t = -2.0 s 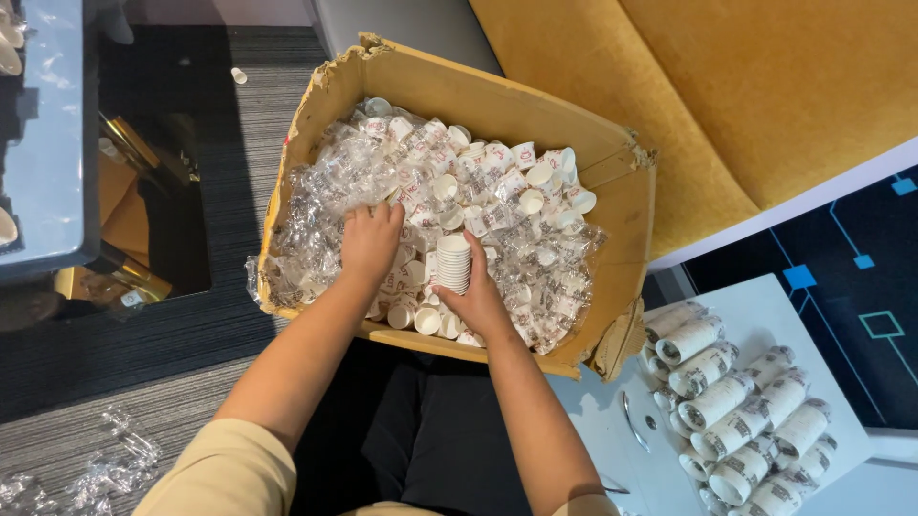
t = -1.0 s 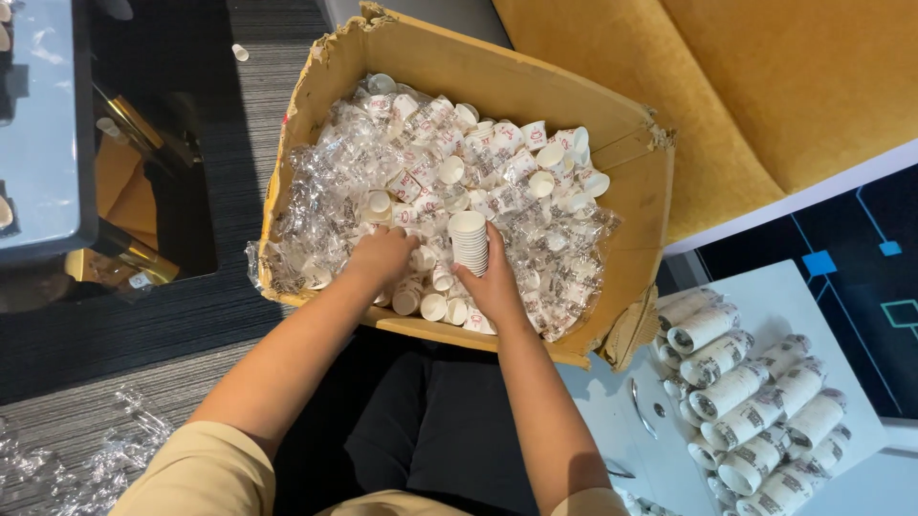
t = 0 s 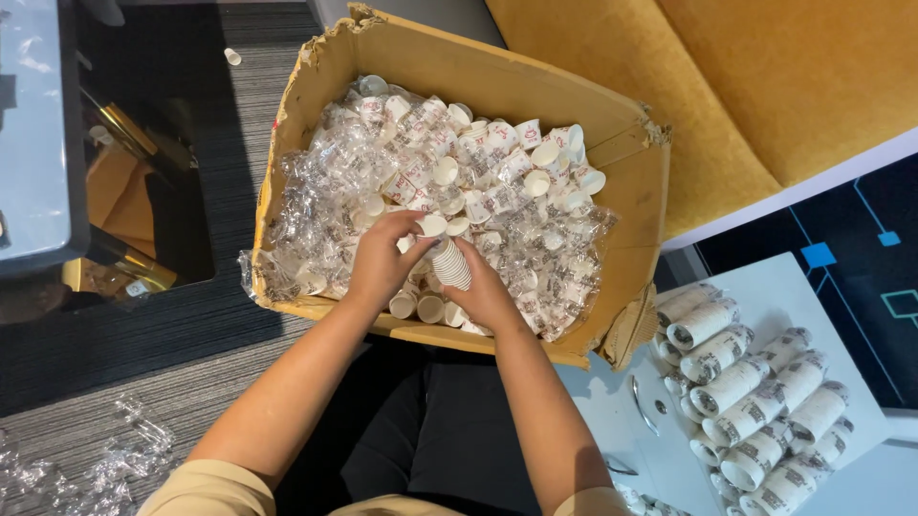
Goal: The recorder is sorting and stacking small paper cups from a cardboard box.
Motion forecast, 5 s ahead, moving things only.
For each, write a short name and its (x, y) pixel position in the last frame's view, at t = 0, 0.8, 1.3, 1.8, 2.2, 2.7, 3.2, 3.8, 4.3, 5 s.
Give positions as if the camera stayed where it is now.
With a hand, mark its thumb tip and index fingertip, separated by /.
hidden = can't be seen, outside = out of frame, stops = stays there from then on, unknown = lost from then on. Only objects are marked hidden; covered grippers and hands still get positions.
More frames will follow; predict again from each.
tall stack of paper cups: (449, 264) (468, 240) (448, 260) (454, 251) (469, 241) (470, 240) (468, 244) (457, 253) (466, 246) (568, 227)
clear plastic sleeve: hidden hidden hidden hidden hidden hidden hidden hidden (329, 169) (454, 238)
small white paper cup: hidden hidden hidden hidden hidden (410, 222) (430, 236) (450, 231) hidden hidden
left hand: (433, 239)/(418, 230) (391, 269)/(392, 261) (415, 223)/(403, 205) (440, 255)/(439, 217) (397, 270)/(406, 260) (412, 251)/(420, 229) (433, 251)/(425, 224) (441, 261)/(452, 229) (355, 199)/(365, 180) (431, 256)/(426, 213)
right hand: (440, 288)/(457, 236) (451, 267)/(481, 224) (444, 289)/(458, 239) (443, 282)/(463, 234) (452, 265)/(482, 227) (454, 265)/(483, 226) (451, 271)/(474, 232) (444, 285)/(469, 227) (447, 272)/(483, 219) (543, 231)/(592, 209)

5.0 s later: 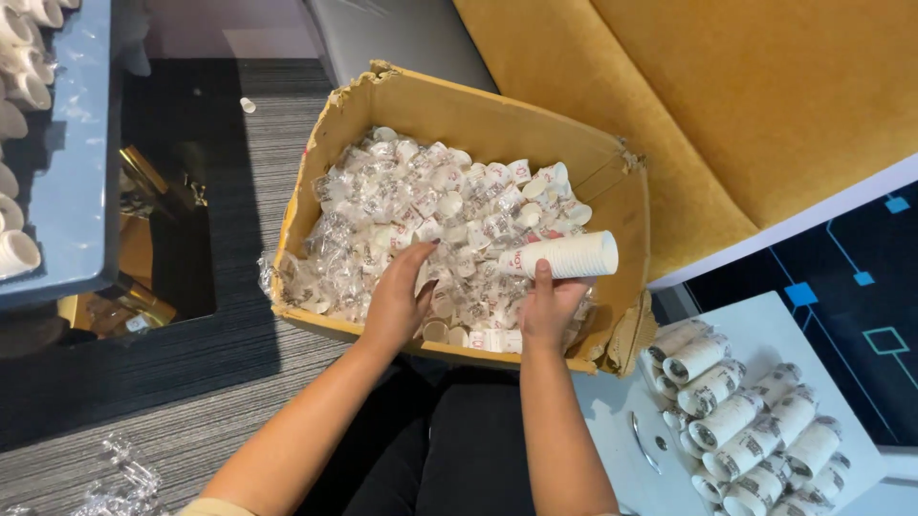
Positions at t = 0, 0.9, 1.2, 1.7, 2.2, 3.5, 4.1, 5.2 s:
tall stack of paper cups: (562, 257) (493, 266) (486, 267) (478, 275) (458, 285) (440, 282) (428, 285) (430, 287)
clear plastic sleeve: (456, 268) (449, 278) (449, 284) (464, 280) (458, 285) (440, 282) (428, 285) (434, 290)
left hand: (434, 285)/(430, 245) (440, 311)/(440, 260) (445, 308)/(429, 255) (446, 313)/(438, 279) (446, 314)/(432, 274) (450, 314)/(436, 276) (431, 301)/(421, 265) (433, 300)/(413, 296)
right hand: (539, 260)/(584, 240) (465, 278)/(491, 247) (473, 271)/(503, 245) (458, 284)/(480, 256) (495, 287)/(503, 250) (457, 291)/(455, 278) (432, 312)/(419, 291) (454, 291)/(456, 287)

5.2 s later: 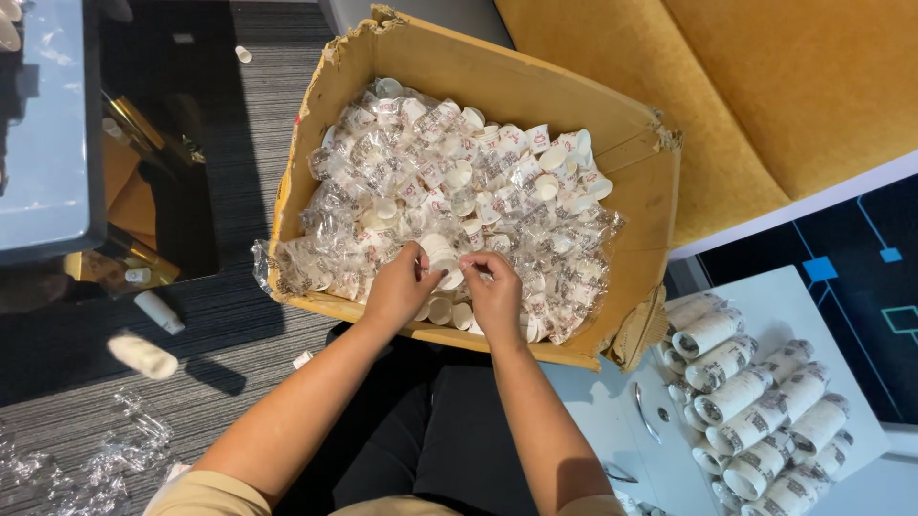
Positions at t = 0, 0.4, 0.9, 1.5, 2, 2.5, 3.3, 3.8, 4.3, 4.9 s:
tall stack of paper cups: (438, 259) (438, 265) (440, 263) (484, 255) (456, 274) (439, 263) (452, 261) (449, 274) (638, 266) (801, 465)
clear plastic sleeve: (442, 262) (447, 266) (447, 264) (484, 255) (459, 274) (442, 263) (455, 261) (449, 274) (634, 263) (801, 465)
left hand: (441, 273)/(420, 269) (445, 271)/(434, 275) (442, 269)/(431, 263) (428, 267)/(426, 234) (457, 302)/(454, 246) (442, 286)/(429, 241) (458, 285)/(449, 264) (451, 300)/(440, 243) (430, 263)/(405, 210) (452, 287)/(433, 239)
right hand: (462, 265)/(465, 260) (457, 272)/(461, 264) (458, 272)/(463, 266) (508, 261)/(509, 253) (486, 273)/(485, 255) (476, 272)/(483, 243) (483, 258)/(487, 249) (449, 305)/(451, 294) (625, 300)/(629, 297) (778, 491)/(770, 480)

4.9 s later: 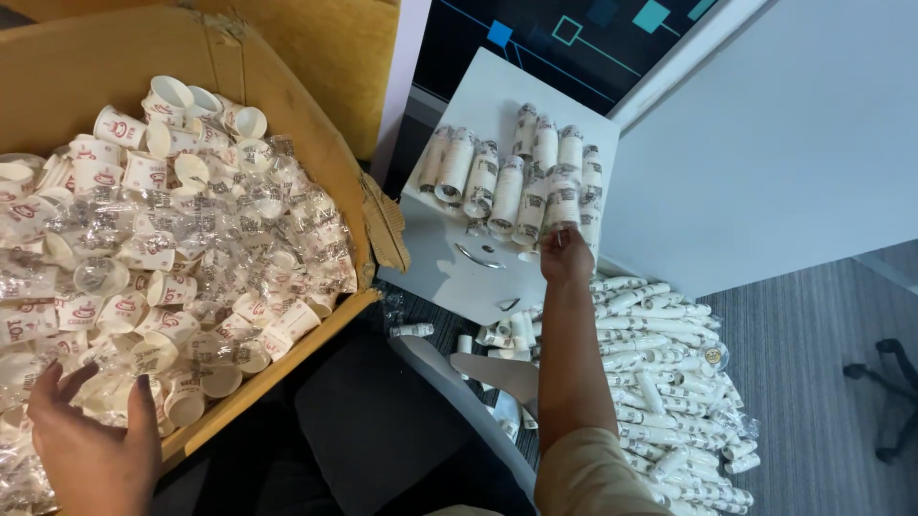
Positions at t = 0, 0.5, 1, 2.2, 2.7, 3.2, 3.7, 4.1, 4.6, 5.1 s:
tall stack of paper cups: (562, 205) (540, 207) stops
clear plastic sleeve: (562, 205) (540, 207) stops
short stack of paper cups: hidden hidden hidden (79, 367) (98, 353) (78, 369) (110, 366) (108, 355) (86, 366) (80, 359)
small white paper cup: hidden hidden hidden hidden hidden hidden (116, 319) (108, 337) hidden hidden
small white paper cup: hidden hidden hidden hidden hidden hidden hidden hidden (185, 293) (93, 316)
left hand: (144, 389)/(57, 374) (136, 390)/(43, 384) (92, 413)/outside (100, 361)/(44, 368) (121, 373)/(64, 356) (101, 376)/(42, 367) (138, 373)/(67, 355) (138, 380)/(49, 350) (116, 374)/(40, 359) (118, 377)/(36, 360)
right hand: (574, 227)/(566, 224) (577, 221)/(567, 227) (164, 267)/(149, 249) (177, 294)/(170, 295) (127, 327)/(107, 328) (184, 329)/(149, 318) (126, 282)/(116, 280) (111, 330)/(93, 326) (193, 294)/(182, 272) (118, 305)/(85, 286)

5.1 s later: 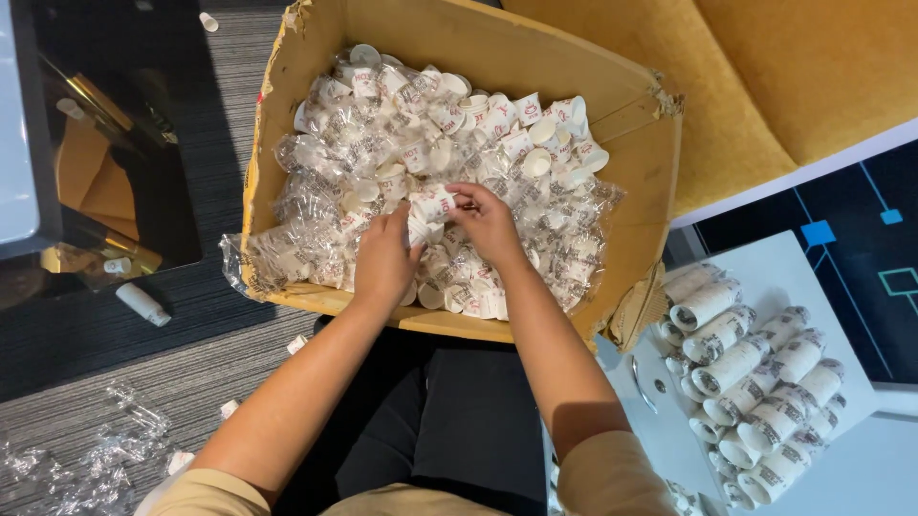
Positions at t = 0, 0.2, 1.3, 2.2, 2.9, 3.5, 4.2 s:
short stack of paper cups: (419, 222) (417, 223) (420, 233) (416, 230) (418, 242) stops
small white paper cup: (438, 204) (422, 215) hidden hidden hidden hidden hidden
small white paper cup: hidden hidden (459, 262) (461, 216) hidden hidden hidden
left hand: (421, 249)/(405, 203) (420, 247)/(398, 200) (422, 253)/(412, 214) (427, 293)/(433, 245) (424, 269)/(416, 223) (422, 263)/(419, 210) (430, 267)/(405, 195)
right hand: (454, 210)/(453, 186) (442, 219)/(436, 200) (464, 278)/(460, 245) (469, 218)/(468, 216) (477, 207)/(481, 208) (440, 247)/(425, 228) (443, 231)/(441, 222)

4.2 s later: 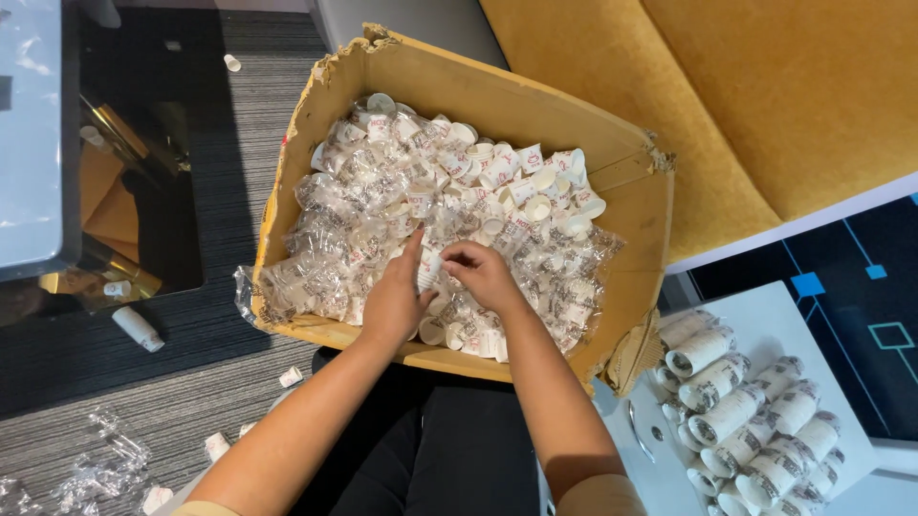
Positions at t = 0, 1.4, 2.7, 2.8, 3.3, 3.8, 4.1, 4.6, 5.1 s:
short stack of paper cups: (426, 271) (413, 262) (420, 263) (421, 263) (424, 258) (417, 254) (385, 237) (398, 253) (424, 260)
small white paper cup: hidden hidden (449, 232) (440, 235) (431, 242) hidden hidden hidden hidden
small white paper cup: hidden hidden hidden hidden hidden hidden hidden (456, 243) (430, 252)
left hand: (435, 298)/(415, 228) (423, 274)/(402, 238) (419, 285)/(411, 239) (419, 283)/(411, 231) (422, 284)/(405, 224) (422, 269)/(406, 230) (404, 254)/(371, 220) (398, 276)/(390, 229) (421, 291)/(429, 233)
right hand: (448, 263)/(446, 255) (434, 274)/(429, 264) (460, 245)/(462, 231) (457, 243)/(463, 221) (447, 248)/(443, 230) (430, 290)/(432, 255) (498, 245)/(516, 211) (482, 247)/(471, 240) (450, 266)/(435, 257)

